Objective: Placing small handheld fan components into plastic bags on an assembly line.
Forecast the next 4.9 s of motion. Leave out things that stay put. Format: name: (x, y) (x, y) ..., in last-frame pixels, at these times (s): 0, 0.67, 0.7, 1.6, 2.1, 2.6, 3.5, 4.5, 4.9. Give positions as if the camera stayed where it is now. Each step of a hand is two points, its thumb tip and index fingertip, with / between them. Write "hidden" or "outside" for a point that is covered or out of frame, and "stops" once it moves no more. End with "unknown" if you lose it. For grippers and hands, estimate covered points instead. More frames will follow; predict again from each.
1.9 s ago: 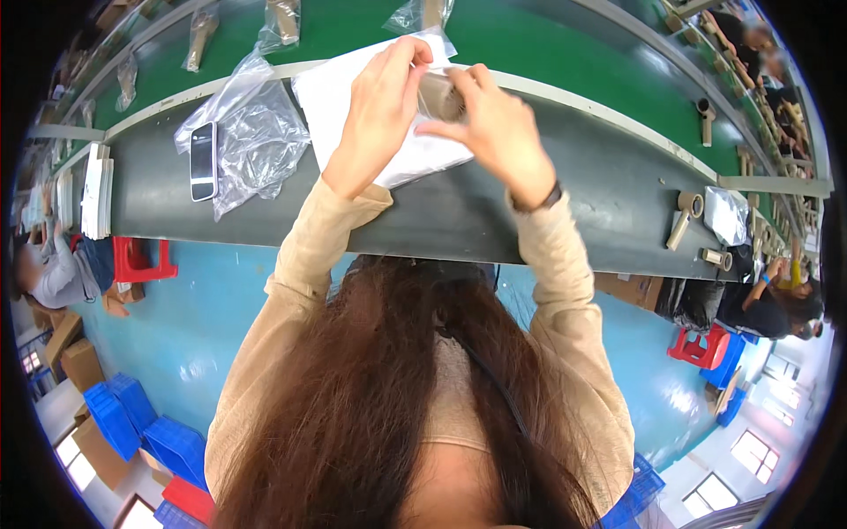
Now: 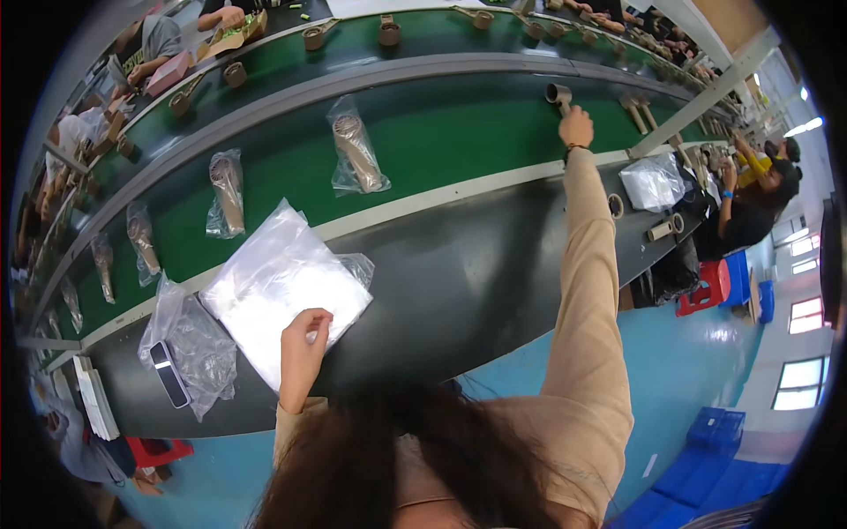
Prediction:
beige handheld fan: (561, 101) (536, 95) (540, 94) (347, 369) (291, 375) (288, 302) (311, 291) (274, 206) (274, 206)
clear plastic bag: hidden hidden hidden (332, 311) (323, 306) (307, 277) (322, 267) (273, 218) (273, 218)
left hand: (328, 323)/(327, 318) (335, 332)/(332, 321) (334, 329)/(331, 318) (336, 330)/(334, 309) (313, 313)/(317, 292) (249, 273)/(258, 254) (254, 250)/(246, 227) (340, 335)/(319, 311) (341, 331)/(331, 314)
right hand: (562, 110)/(568, 109) (540, 90)/(537, 77) (542, 89)/(539, 75) (401, 321)/(424, 282) (334, 324)/(340, 291) (302, 285)/(313, 255) (312, 205)/(313, 210) (362, 220)/(346, 211) outside

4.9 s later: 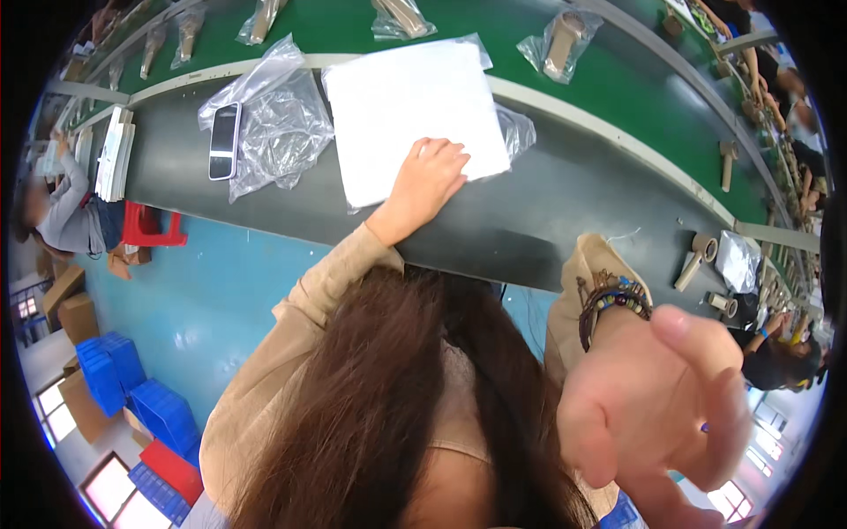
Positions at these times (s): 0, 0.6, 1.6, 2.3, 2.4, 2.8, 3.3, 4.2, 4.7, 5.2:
beige handheld fan: (727, 164) (727, 164) (727, 164) (727, 164) (727, 164) (706, 132) (704, 128) (542, 194) (554, 182) (515, 146)
clear plastic bag: hidden hidden hidden hidden hidden hidden hidden (472, 145) (486, 144) (488, 136)
left hand: (464, 181)/(469, 159) (472, 170)/(473, 162) (469, 140)/(466, 136) (473, 162)/(471, 148) (470, 167)/(469, 153) (457, 167)/(456, 158) (466, 166)/(467, 145) (483, 143)/(486, 138) (494, 141)/(502, 139) (493, 112)/(498, 108)
right hand: (558, 459)/outside (634, 215)/(576, 204) (495, 154)/(492, 141) (628, 169)/(626, 161) (646, 167)/(643, 160) (693, 128)/(714, 138) (696, 110)/(719, 117) (525, 210)/(575, 201) (527, 205)/(582, 195) (487, 164)/(527, 123)

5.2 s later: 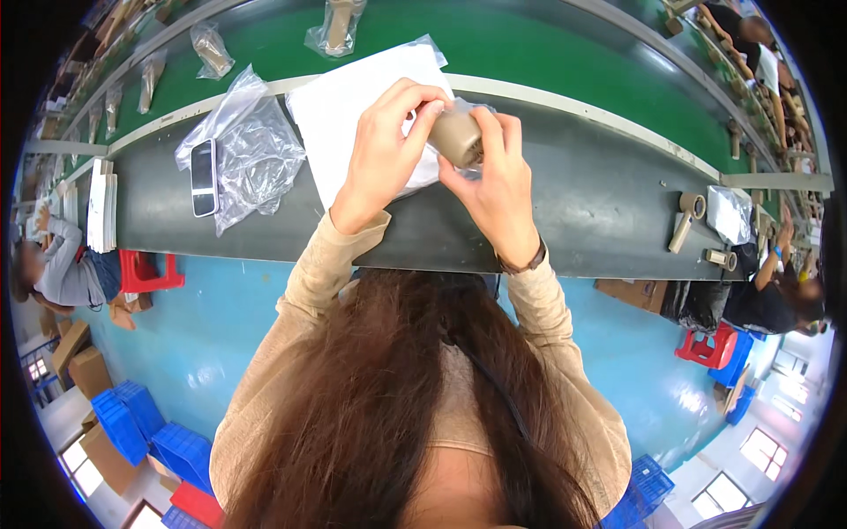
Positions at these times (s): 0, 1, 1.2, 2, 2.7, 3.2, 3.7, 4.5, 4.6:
beige handheld fan: (455, 136) (421, 123) (433, 87) (511, 12) stops
clear plastic bag: (437, 132) (423, 126) (436, 89) (511, 16) stops
left hand: (439, 108)/(443, 102) (400, 69)/(403, 61) (396, 72)/(393, 55) (434, 159)/(429, 155) (420, 149)/(423, 145) (420, 152)/(425, 129) (409, 150)/(417, 144) stops
right hand: (446, 159)/(474, 110) (426, 90)/(424, 88) (482, 27)/(480, 29) (540, 3)/outside (563, 111)/(547, 110) (542, 110)/(531, 112) (539, 112)/(530, 115) stops

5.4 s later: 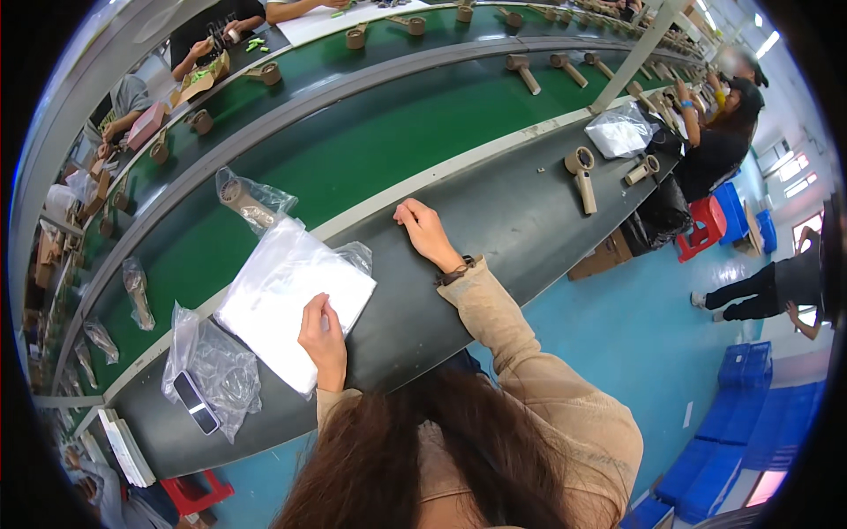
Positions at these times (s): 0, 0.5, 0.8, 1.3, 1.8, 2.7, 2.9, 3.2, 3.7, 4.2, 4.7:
beige handheld fan: (524, 73) (524, 73) (524, 73) (516, 57) (386, 188) (318, 327) (329, 307) (330, 307) (305, 315) (283, 300) (295, 303)
clear plastic bag: hidden hidden hidden hidden hidden (334, 282) (330, 276) (337, 276) (335, 289) (314, 283) (321, 287)
left hand: (325, 304)/(324, 297) (327, 310)/(323, 300) (333, 320)/(328, 302) (333, 331)/(327, 315) (330, 314)/(324, 288) (331, 306)/(321, 266) (326, 304)/(316, 266) (335, 304)/(327, 266) (315, 296)/(307, 264) (269, 295)/(256, 266) (261, 281)/(246, 256)
right hand: (399, 208)/(398, 217) (412, 177)/(412, 191) (484, 94)/(494, 83) (495, 71)/(507, 60) (467, 133)/(462, 121) (377, 295)/(408, 258) (398, 270)/(416, 251) (386, 289)/(417, 258) (347, 314)/(326, 277) (317, 301)/(291, 262) (311, 285)/(311, 282)

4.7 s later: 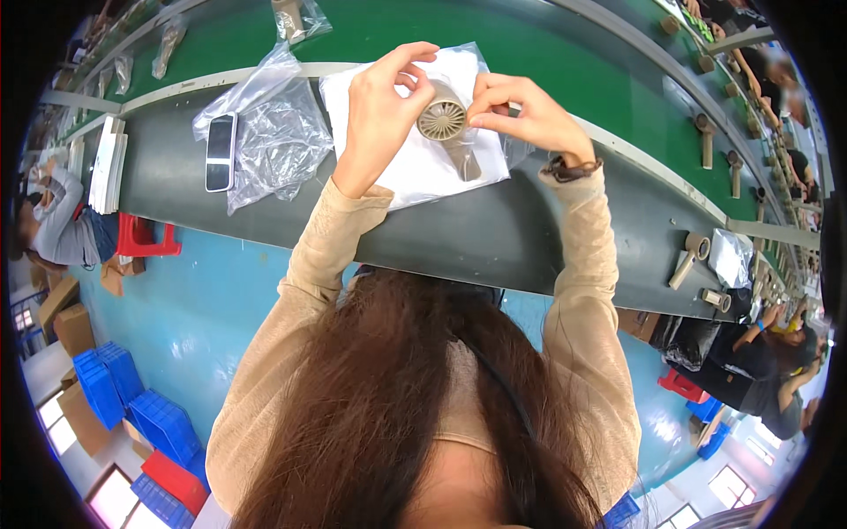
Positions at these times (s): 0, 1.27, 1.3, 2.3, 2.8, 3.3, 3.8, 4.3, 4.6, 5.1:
beige handheld fan: (449, 131) (465, 11) stops
beige handheld fan: (705, 139) (705, 139) (705, 139) (578, 166) (512, 174) (467, 106) (483, 136) (561, 43) (546, 42) (507, 33)
beige handheld fan: (735, 172) (735, 172) (735, 172) (735, 172) (735, 172) (735, 172) (735, 172) (735, 172) (735, 172) (694, 122)
clear plastic bag: (447, 135) (461, 14) stops
clear plastic bag: hidden hidden hidden hidden (472, 153) (459, 117) (479, 138) (555, 47) (540, 47) (500, 36)
left hand: (423, 83)/(432, 51) (452, 179)/(449, 174) (450, 180)/(446, 175) (460, 152)/(461, 143) (481, 151)/(482, 146) (450, 81)/(449, 75) (468, 75)/(467, 63) (469, 193)/(471, 179) (462, 186)/(463, 181) (445, 182)/(446, 177)
right hand: (469, 128)/(469, 126) (645, 54)/(651, 56) (653, 64)/(660, 66) (611, 186)/(628, 174) (494, 195)/(542, 185) (466, 130)/(492, 92) (499, 74)/(496, 73) (597, 8)/(595, 9) (573, 16)/(575, 12) (669, 105)/(685, 96)

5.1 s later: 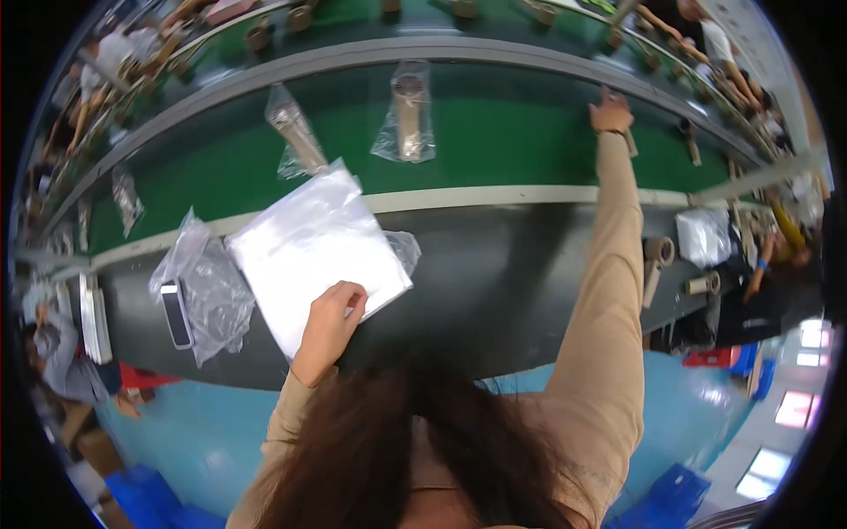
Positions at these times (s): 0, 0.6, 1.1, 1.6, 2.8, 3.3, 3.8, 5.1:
beige handheld fan: (618, 116) (613, 110) (440, 277) (385, 308) (339, 297) (342, 276) (388, 214) (438, 105)
clear plastic bag: hidden hidden hidden (375, 269) (358, 259) (365, 254) (406, 200) (436, 108)
left hand: (362, 300)/(361, 296) (367, 289)/(357, 277) (360, 284)/(357, 265) (363, 294)/(367, 263) (331, 261)/(331, 251) (314, 220)/(313, 214) (334, 224)/(327, 204) (343, 288)/(341, 284)
right hand: (593, 104)/(605, 86) (606, 97)/(622, 85) (486, 272)/(515, 242) (408, 298)/(454, 272) (361, 290)/(351, 246) (370, 245)/(370, 238) (420, 119)/(419, 118) (626, 115)/(639, 101)

